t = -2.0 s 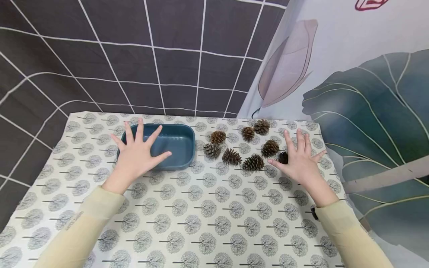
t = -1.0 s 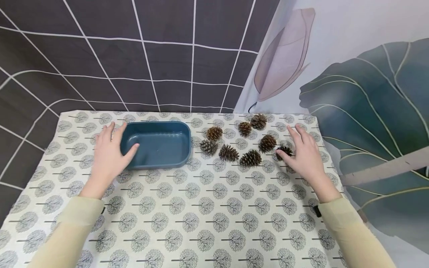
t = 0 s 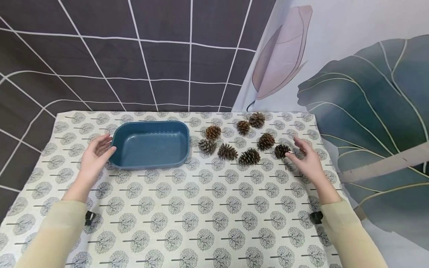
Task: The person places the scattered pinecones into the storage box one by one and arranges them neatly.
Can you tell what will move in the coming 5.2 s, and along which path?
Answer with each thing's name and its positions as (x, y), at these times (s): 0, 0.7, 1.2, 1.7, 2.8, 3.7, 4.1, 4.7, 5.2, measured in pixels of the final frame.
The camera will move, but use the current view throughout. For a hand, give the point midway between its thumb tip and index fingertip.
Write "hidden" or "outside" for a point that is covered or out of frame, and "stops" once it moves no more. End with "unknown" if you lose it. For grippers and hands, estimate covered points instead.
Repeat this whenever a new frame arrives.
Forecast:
small brown pinecone: (282, 151) (282, 151) (282, 151) (279, 151) (280, 138) (242, 128) (219, 135) (188, 143) (167, 145)
right hand: (295, 145) (292, 149) (291, 149) (289, 149) (289, 135) (250, 127) (225, 133) (192, 138) (171, 141)

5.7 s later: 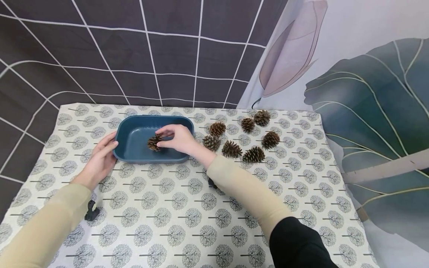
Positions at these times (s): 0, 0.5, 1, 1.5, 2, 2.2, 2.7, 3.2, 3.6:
small brown pinecone: (155, 144) (141, 148) (135, 149) (130, 150) (131, 152) stops
right hand: (157, 139) (142, 144) (134, 147) (128, 149) (127, 149) (130, 145) (154, 122) (183, 107) (207, 102)

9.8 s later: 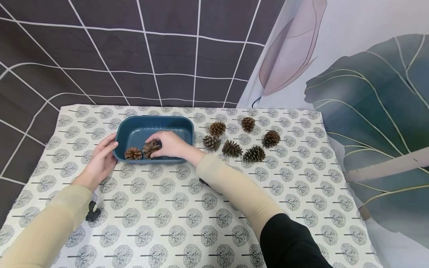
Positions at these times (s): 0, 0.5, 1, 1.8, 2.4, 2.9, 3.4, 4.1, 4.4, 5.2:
right hand: (149, 150) (146, 152) (151, 143) (187, 121) (214, 113) (240, 113) (254, 117) (257, 122) (256, 121) (256, 118)

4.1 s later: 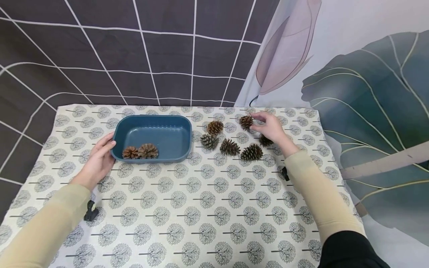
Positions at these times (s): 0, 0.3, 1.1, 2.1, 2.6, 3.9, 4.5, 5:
small brown pinecone: (246, 122) (248, 120) (248, 118) (229, 113) (205, 120) (166, 148) (164, 151) (162, 152)
right hand: (254, 121) (253, 120) (254, 117) (234, 111) (209, 119) (169, 147) (165, 151) (163, 151)

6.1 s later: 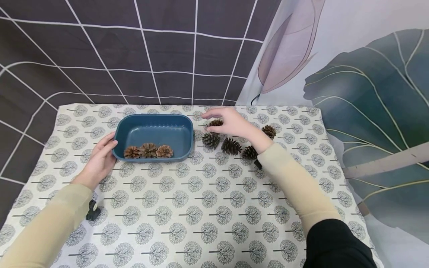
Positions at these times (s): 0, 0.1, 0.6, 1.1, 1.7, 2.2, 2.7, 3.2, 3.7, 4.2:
dark reddish-brown pinecone: (268, 132) (268, 132) (268, 132) (268, 132) (266, 134) (266, 130) (269, 129) (262, 123) (243, 118) (215, 123)
right hand: (206, 123) (213, 122) (243, 118) (263, 123) (270, 132) (272, 130) (274, 128) (270, 122) (253, 115) (225, 120)

